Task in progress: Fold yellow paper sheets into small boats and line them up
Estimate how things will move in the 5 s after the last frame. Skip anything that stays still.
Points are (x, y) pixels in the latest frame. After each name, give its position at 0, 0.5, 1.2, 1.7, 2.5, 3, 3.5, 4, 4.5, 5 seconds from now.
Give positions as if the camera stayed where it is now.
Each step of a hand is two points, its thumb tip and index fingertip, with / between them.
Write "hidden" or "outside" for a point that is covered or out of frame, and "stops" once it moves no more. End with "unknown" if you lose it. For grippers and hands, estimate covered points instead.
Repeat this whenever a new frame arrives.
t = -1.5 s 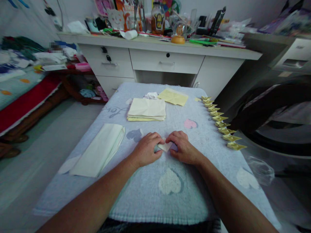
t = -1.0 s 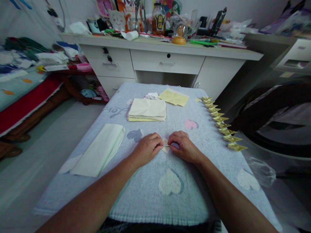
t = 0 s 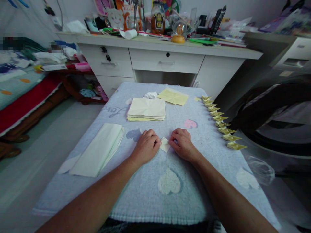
small folded pale yellow paper: (165, 145) (165, 145) (164, 145) (165, 145) (165, 145) (164, 146) (165, 145) (164, 145) (165, 138) (167, 140)
left hand: (160, 142)/(159, 145) (159, 142)/(157, 145) (159, 143)/(157, 145) (159, 143)/(167, 140) (163, 142)/(167, 140) (160, 143)/(166, 140) (160, 144)/(167, 139) (162, 143)/(165, 132) (164, 142)/(164, 138) (166, 142)/(162, 146)
right hand: (169, 141)/(170, 143) (168, 141)/(171, 142) (168, 140)/(171, 142) (168, 139)/(171, 142) (169, 141)/(171, 140) (164, 140)/(171, 133) (174, 140)/(175, 130) (167, 144)/(170, 141) (164, 143)/(165, 141) (165, 141)/(168, 145)

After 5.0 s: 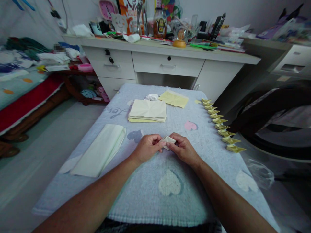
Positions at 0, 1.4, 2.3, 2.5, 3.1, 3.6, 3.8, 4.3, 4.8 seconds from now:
left hand: (167, 143)/(163, 147) (161, 149)/(163, 149) (162, 144)/(160, 148) (160, 144)/(159, 147) (160, 143)/(158, 146) stops
right hand: (167, 143)/(168, 146) (171, 149)/(166, 148) (167, 145)/(167, 146) (167, 144)/(168, 145) (167, 142)/(169, 145) (170, 143)/(169, 144) (169, 142)/(169, 144) (165, 142)/(170, 145) (164, 143)/(169, 144)

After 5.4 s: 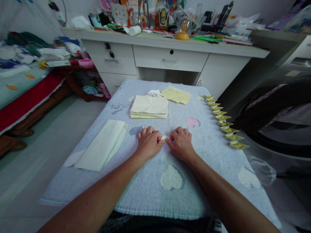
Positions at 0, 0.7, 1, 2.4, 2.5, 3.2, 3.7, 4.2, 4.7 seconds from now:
left hand: (163, 140)/(159, 141) (158, 137)/(157, 139) (163, 140)/(158, 138) (162, 140)/(167, 137) (162, 140)/(167, 138) (162, 140)/(168, 138) (165, 144)/(169, 138) (165, 140)/(168, 133) (166, 140)/(169, 132)
right hand: (166, 139)/(171, 140) (166, 139)/(171, 140) (166, 139)/(171, 140) (170, 138)/(172, 131) (172, 138)/(172, 130) (174, 138)/(173, 130) (172, 141)/(172, 135) (170, 139)/(171, 136) (171, 138)/(172, 135)

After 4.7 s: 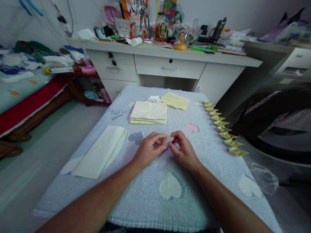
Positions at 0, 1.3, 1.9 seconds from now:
left hand: (165, 146)/(168, 138) (169, 148)/(165, 145) (169, 147)/(165, 149)
right hand: (170, 145)/(171, 141) (168, 144)/(168, 146) (168, 146)/(168, 149)

